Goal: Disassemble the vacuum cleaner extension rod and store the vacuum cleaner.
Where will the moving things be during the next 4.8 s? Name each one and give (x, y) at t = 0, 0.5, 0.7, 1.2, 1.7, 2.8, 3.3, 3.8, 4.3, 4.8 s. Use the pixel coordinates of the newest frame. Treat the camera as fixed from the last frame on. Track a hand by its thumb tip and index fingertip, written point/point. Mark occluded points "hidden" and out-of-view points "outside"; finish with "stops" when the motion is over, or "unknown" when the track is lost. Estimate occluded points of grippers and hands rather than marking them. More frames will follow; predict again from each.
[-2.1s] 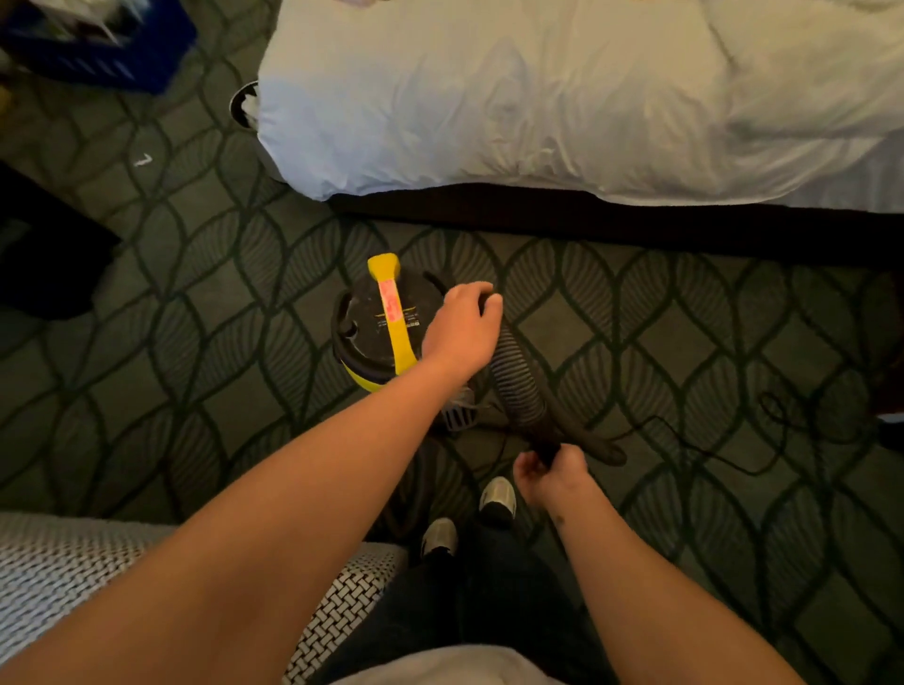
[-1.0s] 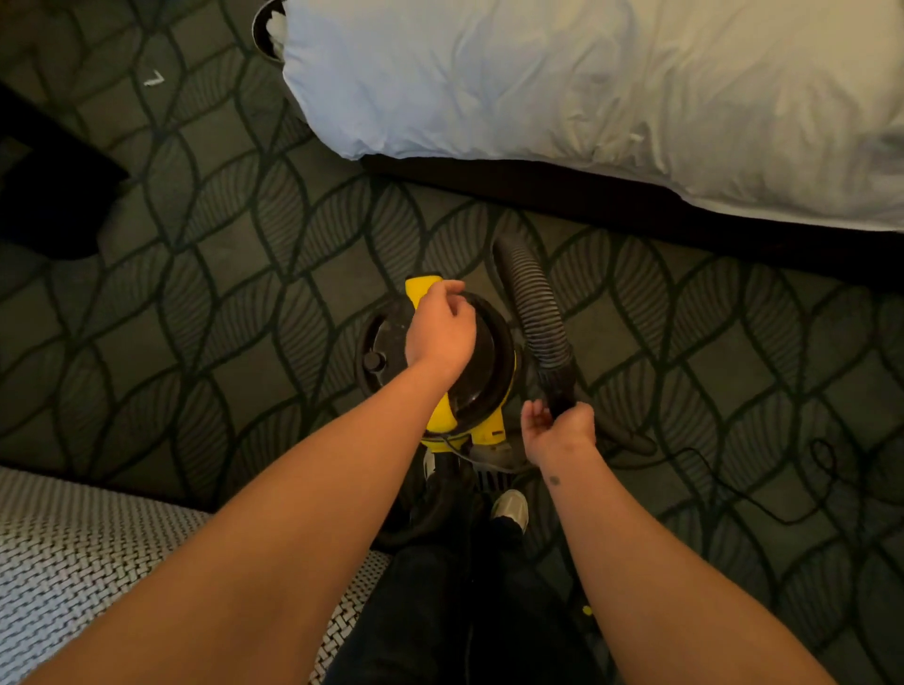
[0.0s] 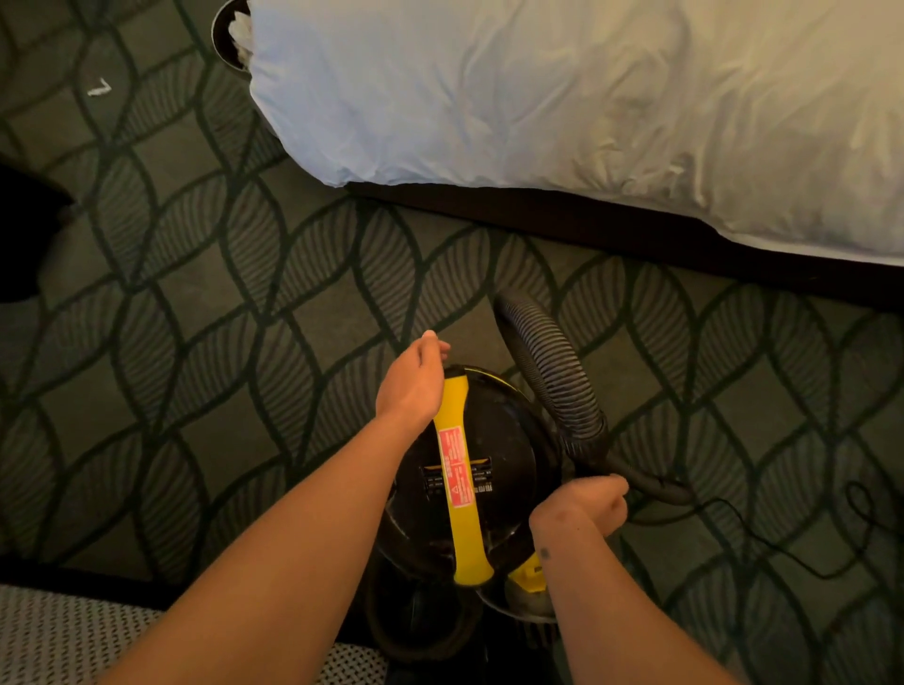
black and yellow canister vacuum cleaner: (463, 477) (463, 477) (463, 477) (463, 477) (463, 477) (463, 477) (463, 477) (462, 477) (457, 469) (541, 509)
metal vacuum extension rod with ribbed black hose: (590, 469) (585, 460) (587, 459) (588, 452) (586, 451) (580, 444) (574, 451) (643, 517) (638, 538) (803, 657)
left hand: (427, 331)/(451, 346) (420, 333)/(441, 343) (426, 330)/(445, 342) (429, 324)/(452, 348) (438, 327)/(449, 357) (424, 342)/(427, 362) (472, 428)/(416, 415) (481, 516)/(439, 492) (480, 468)/(452, 465) (584, 527)/(556, 511)
right hand: (615, 484)/(612, 483) (606, 464)/(597, 463) (607, 462)/(599, 465) (610, 456)/(603, 460) (610, 456)/(600, 461) (607, 453)/(605, 468) (593, 454)/(577, 453) (638, 549)/(630, 516) (615, 551)/(631, 538) (765, 655)/(790, 669)

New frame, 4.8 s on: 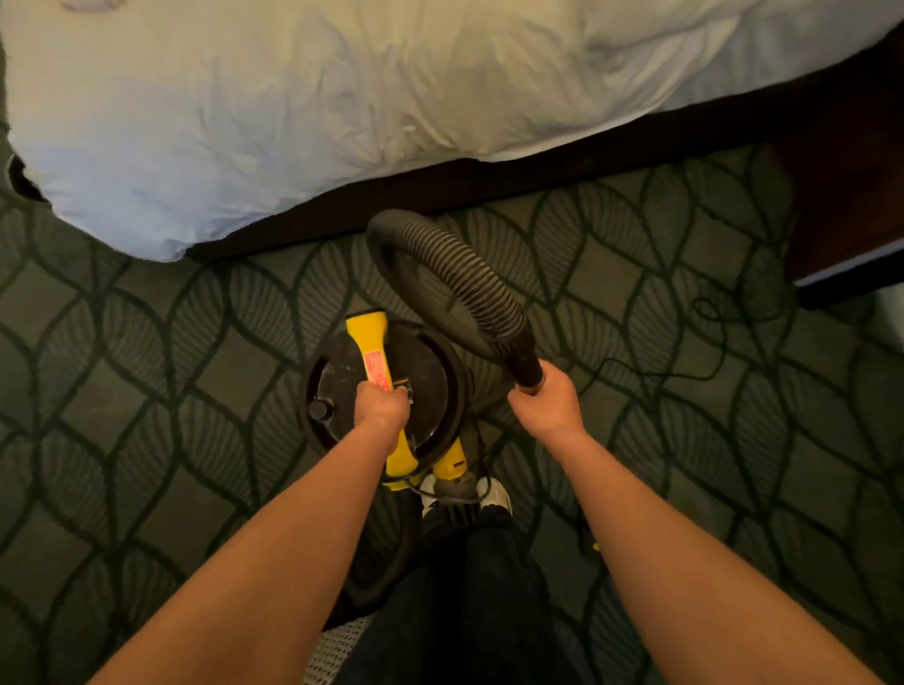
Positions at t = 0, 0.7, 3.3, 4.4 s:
black and yellow canister vacuum cleaner: (386, 398) (574, 381) outside outside
metal vacuum extension rod with ribbed black hose: (530, 381) outside outside outside
left hand: (403, 389)/(387, 391) (645, 373)/(614, 371) outside outside
right hand: (517, 395)/(518, 390) (876, 464)/(898, 467) outside outside

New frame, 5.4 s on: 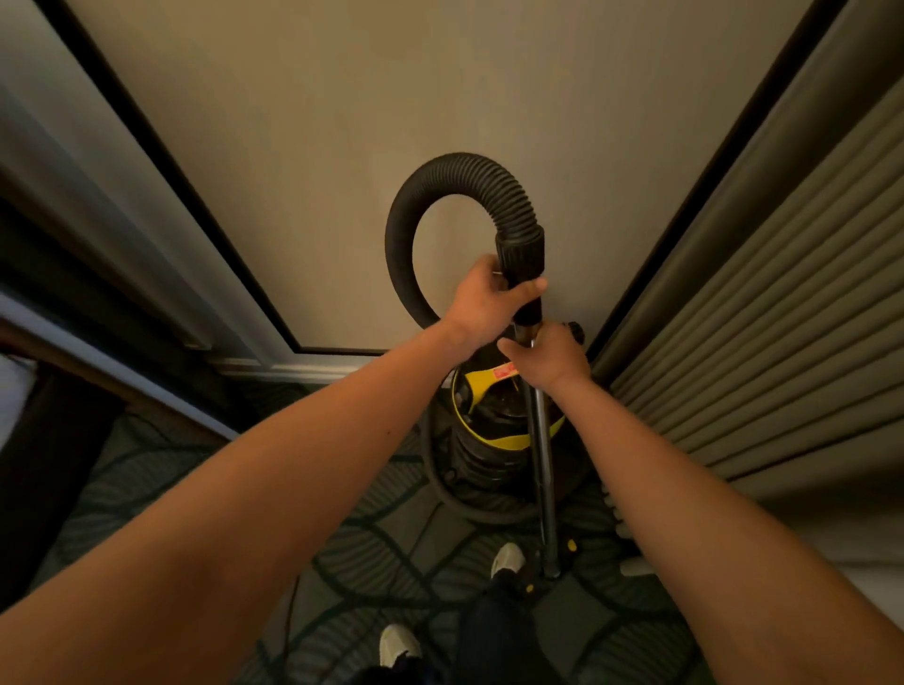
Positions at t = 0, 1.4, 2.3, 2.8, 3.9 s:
metal vacuum extension rod with ribbed black hose: (531, 370) (396, 277) (398, 253) (407, 264) (494, 293)
left hand: (542, 285)/(517, 270) (414, 208)/(413, 195) (414, 223)/(429, 207) (433, 233)/(445, 220) (516, 278)/(527, 267)
right hand: (500, 338)/(514, 342) (394, 248)/(391, 250) (404, 242)/(416, 239) (416, 252)/(431, 252) (500, 294)/(497, 293)

